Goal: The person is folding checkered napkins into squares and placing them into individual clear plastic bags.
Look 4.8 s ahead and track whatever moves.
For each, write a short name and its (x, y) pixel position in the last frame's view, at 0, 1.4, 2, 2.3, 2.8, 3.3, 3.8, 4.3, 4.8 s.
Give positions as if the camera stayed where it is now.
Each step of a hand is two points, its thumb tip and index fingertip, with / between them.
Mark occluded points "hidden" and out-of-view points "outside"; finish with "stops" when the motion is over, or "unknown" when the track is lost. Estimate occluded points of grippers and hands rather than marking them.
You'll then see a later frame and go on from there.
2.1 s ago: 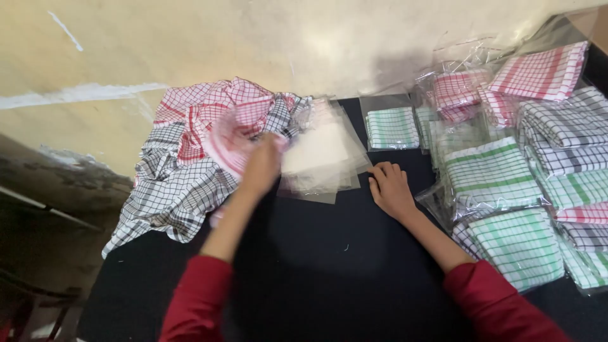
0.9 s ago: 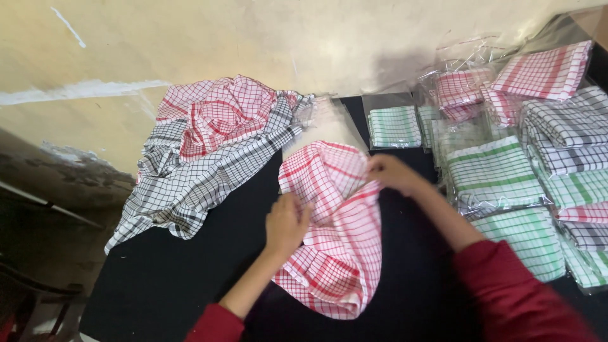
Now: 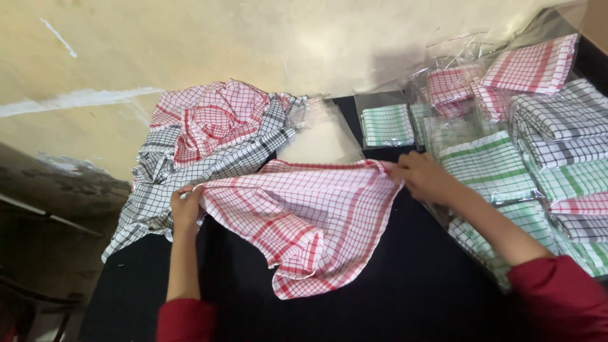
red and white checkered napkin: (318, 217) (329, 219) (338, 252) (343, 248) (331, 233) (331, 240) (331, 242) stops
left hand: (199, 187)/(192, 188) (274, 287)/(279, 283) (243, 240)/(241, 238) (259, 181)/(242, 190) (229, 168)/(216, 160) (285, 189)/(274, 173) (264, 191)/(250, 174) (258, 224)/(249, 203) (320, 255)/(306, 225)
right hand: (405, 184)/(400, 180) (418, 257)/(406, 262) (384, 199)/(385, 196) (382, 166)/(384, 166) (388, 126)/(392, 115) (330, 180)/(324, 162) (358, 163)/(361, 145) (366, 187)/(367, 164) (334, 247)/(336, 214)

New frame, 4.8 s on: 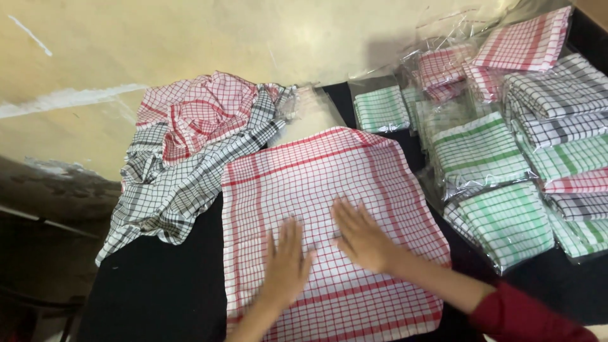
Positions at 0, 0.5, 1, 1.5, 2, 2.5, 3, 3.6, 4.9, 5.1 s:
red and white checkered napkin: (331, 236) (328, 238) (326, 238) (330, 240) (330, 241) (328, 240) (331, 242) (327, 235) (307, 244) (307, 242)
left hand: (315, 248)/(300, 219) (259, 267)/(242, 240) (258, 266)/(241, 240) (260, 267)/(240, 240) (328, 289)/(311, 255) (244, 278)/(241, 260) (222, 186)/(205, 184) (210, 165)/(207, 162) (204, 311)/(202, 309) (205, 320)/(204, 314)
right hand: (329, 240)/(329, 206) (407, 226)/(409, 193) (432, 250)/(432, 257) (456, 273)/(462, 242) (362, 294)/(363, 254) (424, 266)/(424, 235) (359, 168)/(355, 163) (364, 124)/(365, 120) (424, 249)/(405, 240) (427, 253)/(406, 238)

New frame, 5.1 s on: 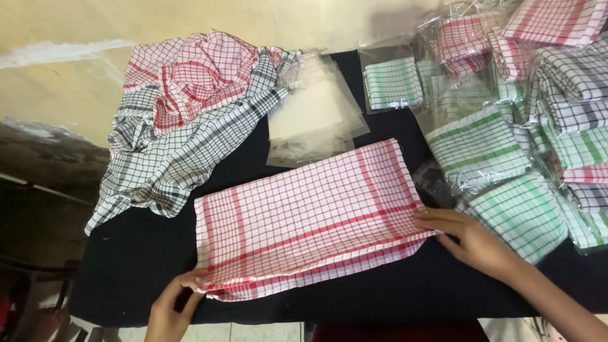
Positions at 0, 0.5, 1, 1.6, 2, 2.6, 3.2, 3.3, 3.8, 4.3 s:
red and white checkered napkin: (309, 220) (308, 221) (314, 219) (314, 221) (313, 223) (314, 222) (313, 221) (310, 214) (309, 230) (311, 237)
left hand: (201, 293)/(200, 288) (185, 290)/(205, 267) (329, 251)/(313, 212) (287, 219)/(278, 193) (298, 210)/(281, 184) (234, 205)/(221, 188) (210, 206)/(202, 199) (202, 200)/(198, 192) (192, 271)/(193, 262) (195, 291)/(207, 276)
right hand: (434, 238)/(413, 222) (429, 239)/(407, 222) (335, 235)/(333, 199) (338, 205)/(327, 178) (323, 204)/(318, 173) (370, 162)/(376, 141) (380, 149)/(378, 143) (380, 143)/(380, 137) (425, 204)/(416, 203) (434, 238)/(419, 231)

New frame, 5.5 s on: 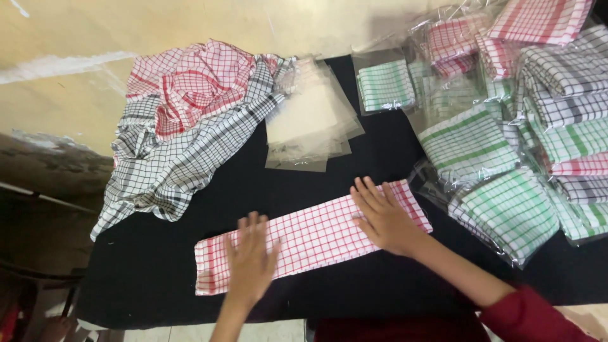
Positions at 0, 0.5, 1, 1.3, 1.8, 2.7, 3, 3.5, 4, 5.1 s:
red and white checkered napkin: (312, 237) (308, 238) (309, 244) (308, 243) (318, 220) (329, 204) (342, 193) (345, 190) (346, 190) (338, 198)
left hand: (278, 242)/(263, 214) (223, 250)/(214, 231) (207, 264)/(200, 270) (205, 279)/(199, 274) (256, 278)/(237, 266) (256, 271)/(228, 252) (283, 248)/(249, 224) (300, 241)/(281, 215) (311, 246)/(297, 216) (287, 236)/(287, 239)
right hand: (355, 220)/(350, 189) (372, 208)/(370, 179) (380, 198)/(388, 196) (394, 185)/(387, 182) (360, 123)/(366, 103) (275, 228)/(265, 213) (305, 192)/(289, 190) (313, 217)/(305, 203) (291, 254)/(280, 218) (320, 292)/(297, 224)

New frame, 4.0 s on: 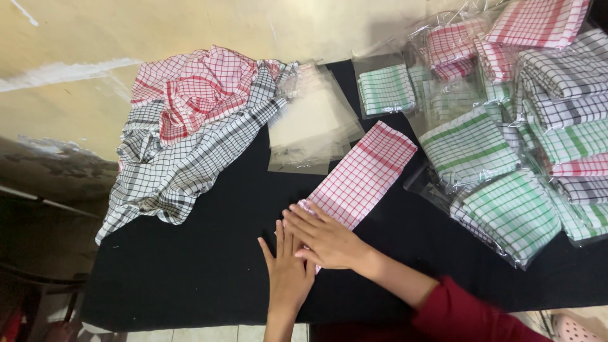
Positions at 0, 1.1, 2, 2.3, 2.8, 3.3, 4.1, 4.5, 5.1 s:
red and white checkered napkin: (348, 193) (340, 201) (357, 181) (358, 183) (356, 184) (360, 185) (346, 199) (351, 182) (357, 180)
left hand: (313, 249)/(299, 219) (289, 239)/(289, 242) (338, 195)/(335, 173) (325, 189)/(318, 179) (326, 190)/(325, 179) (345, 201)/(342, 177) (326, 202)/(333, 213) (316, 174)/(325, 191) (370, 186)/(362, 162)
right hand: (293, 257)/(282, 221) (322, 295)/(299, 227) (341, 188)/(331, 193) (349, 191)/(343, 197) (372, 204)/(380, 186) (350, 222)/(351, 188) (375, 243)/(344, 207) (354, 188)/(354, 183) (369, 188)/(369, 177)

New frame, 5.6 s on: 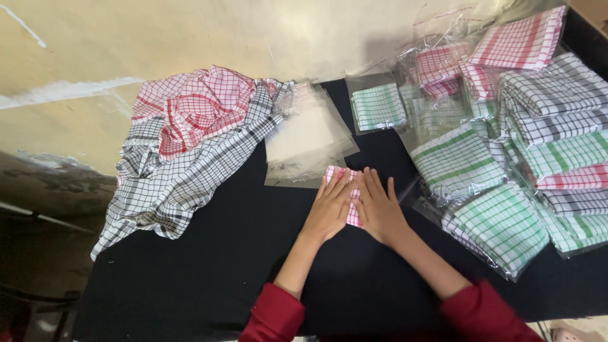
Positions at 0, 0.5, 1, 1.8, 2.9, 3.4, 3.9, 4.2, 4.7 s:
clear plastic bag: hidden hidden (311, 131) (311, 129) (350, 147) (355, 213) (342, 236) (327, 257) (325, 254)
left hand: (350, 199)/(357, 179) (348, 194)/(345, 172) (306, 178)/(304, 166) (310, 179)/(305, 173) (289, 166)/(315, 164) (324, 183)/(329, 181) (317, 189)/(325, 191) (322, 207)/(324, 210) (328, 216)/(331, 216)
right hand: (355, 201)/(359, 175) (354, 204)/(362, 179) (361, 199)/(366, 173) (338, 144)/(351, 133) (365, 169)/(374, 153) (387, 243)/(387, 240) (389, 185)/(383, 189) (350, 190)/(353, 174) (344, 201)/(346, 192)

